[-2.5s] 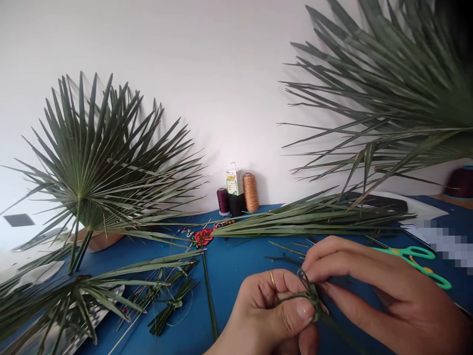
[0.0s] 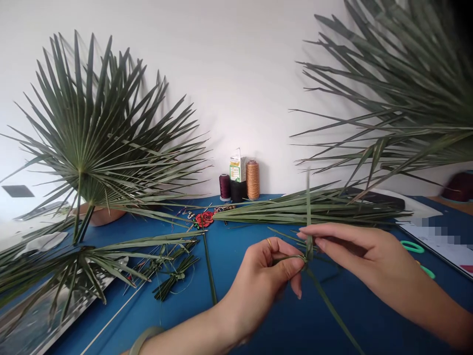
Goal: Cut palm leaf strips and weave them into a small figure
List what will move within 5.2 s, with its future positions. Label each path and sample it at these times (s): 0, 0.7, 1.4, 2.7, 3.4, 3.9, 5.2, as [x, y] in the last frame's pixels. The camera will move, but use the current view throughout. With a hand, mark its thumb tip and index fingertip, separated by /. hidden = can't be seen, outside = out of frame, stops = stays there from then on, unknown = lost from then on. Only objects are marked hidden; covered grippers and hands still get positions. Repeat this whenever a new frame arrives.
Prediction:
small woven palm leaf figure: [308, 254] [288, 243] [292, 247] [293, 247] [304, 256] [302, 255] [311, 271]
left hand: [306, 256]/[300, 262] [290, 244]/[282, 248] [296, 246]/[289, 252] [289, 246]/[291, 253] [304, 258]/[297, 262] [303, 255]/[296, 261] [310, 271]/[306, 275]
right hand: [316, 240]/[299, 234] [324, 262]/[303, 256] [317, 248]/[321, 263] [314, 249]/[300, 255] [311, 245]/[299, 231] [304, 249]/[291, 231] [311, 244]/[301, 249]

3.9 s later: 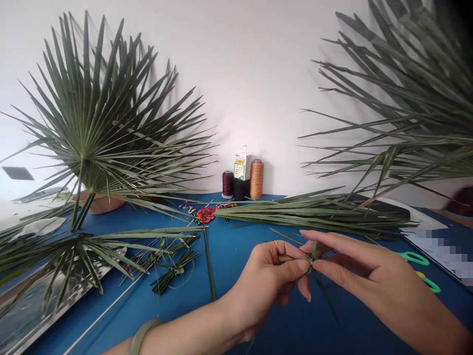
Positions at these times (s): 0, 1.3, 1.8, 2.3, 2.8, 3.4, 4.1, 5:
small woven palm leaf figure: [312, 259] [320, 276] [319, 271] [310, 258] [301, 249] [312, 263] [323, 280] [326, 281]
left hand: [314, 259]/[305, 265] [320, 277]/[315, 280] [318, 269]/[311, 274] [310, 254]/[303, 260] [301, 246]/[295, 254] [313, 262]/[306, 267] [323, 279]/[312, 282] [326, 276]/[313, 277]
right hand: [314, 254]/[299, 233] [320, 248]/[309, 253] [317, 241]/[309, 257] [321, 258]/[306, 250] [311, 261]/[308, 262] [318, 264]/[309, 261] [327, 283]/[339, 297] [327, 277]/[331, 290]

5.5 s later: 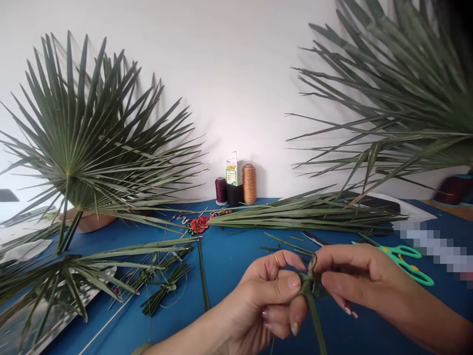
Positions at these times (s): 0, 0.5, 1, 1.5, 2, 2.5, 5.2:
small woven palm leaf figure: [308, 282] [309, 289] [313, 286] [306, 275] [304, 270] [300, 268] [286, 256]
left hand: [303, 279]/[300, 272] [302, 286]/[299, 274] [309, 279]/[307, 286] [304, 268]/[297, 278] [302, 263]/[297, 275] [296, 262]/[292, 271] [283, 253]/[277, 258]
right hand: [314, 275]/[313, 287] [314, 292]/[321, 296] [314, 271]/[319, 285] [310, 255]/[311, 257] [309, 263]/[302, 262] [304, 265]/[307, 273] [337, 267]/[325, 253]

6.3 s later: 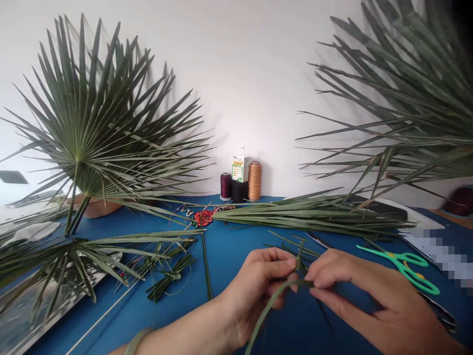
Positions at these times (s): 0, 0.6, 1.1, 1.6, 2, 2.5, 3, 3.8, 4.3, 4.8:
small woven palm leaf figure: [300, 265] [302, 259] [306, 264] [303, 260] [303, 259] [299, 258] [309, 269] [312, 284] [313, 296] [316, 295]
left hand: [301, 264]/[295, 267] [299, 253]/[294, 261] [301, 256]/[294, 263] [299, 254]/[292, 260] [301, 254]/[295, 260] [296, 251]/[291, 258] [307, 266]/[299, 265] [308, 290]/[301, 282] [312, 303]/[304, 290] [322, 301]/[308, 292]
right hand: [317, 283]/[320, 293] [317, 262]/[302, 249] [309, 256]/[313, 284] [311, 258]/[307, 265] [316, 264]/[302, 249] [310, 264]/[303, 258] [323, 263]/[314, 266] [316, 259]/[310, 261] [314, 264]/[310, 267] [311, 264]/[307, 268]

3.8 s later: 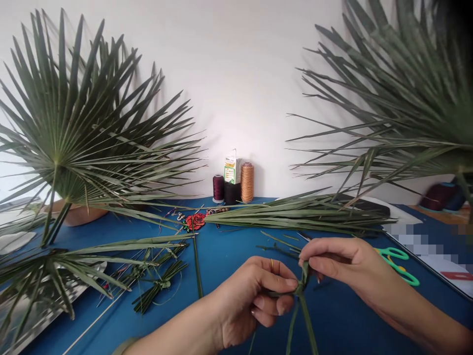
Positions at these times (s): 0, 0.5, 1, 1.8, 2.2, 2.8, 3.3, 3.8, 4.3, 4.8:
small woven palm leaf figure: [302, 284] [303, 296] [305, 295] [293, 259] [292, 262] [297, 264] [304, 269] [311, 284] [305, 265] [310, 287]
left hand: [298, 290]/[290, 282] [301, 304]/[293, 291] [311, 301]/[297, 292] [289, 255]/[281, 262] [289, 256]/[281, 264] [294, 255]/[284, 263] [305, 265]/[300, 262] [316, 284]/[305, 285] [306, 265]/[300, 259] [313, 278]/[306, 284]
right hand: [305, 258]/[300, 261] [303, 264]/[299, 267] [300, 264]/[296, 268] [296, 258]/[290, 255] [296, 259]/[293, 266] [307, 259]/[304, 277] [314, 259]/[308, 275] [303, 288]/[298, 269] [311, 257]/[301, 243] [353, 236]/[343, 239]

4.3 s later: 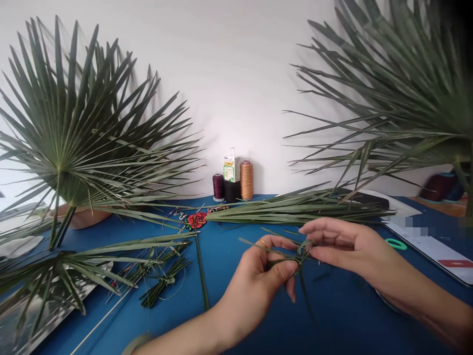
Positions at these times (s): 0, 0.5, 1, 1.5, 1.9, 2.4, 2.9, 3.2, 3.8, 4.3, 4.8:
small woven palm leaf figure: [302, 256] [306, 277] [303, 268] [323, 300] [317, 289] [294, 256] [296, 260] [295, 261] [288, 252] [309, 284] [316, 286]
left hand: [301, 256]/[297, 252] [308, 268]/[303, 274] [301, 262]/[292, 268] [310, 296]/[329, 317] [307, 286]/[308, 295] [293, 247]/[283, 253] [296, 252]/[286, 259] [296, 252]/[287, 261] [287, 247]/[278, 251] [310, 283]/[299, 281] [318, 276]/[313, 287]
right hand: [307, 249]/[298, 236] [346, 228]/[338, 231] [332, 237]/[340, 272] [315, 265]/[316, 278] [321, 261]/[324, 270] [332, 250]/[316, 250] [318, 239]/[307, 237] [320, 236]/[318, 239] [329, 261]/[311, 257] [323, 252]/[304, 250] [323, 246]/[308, 237]

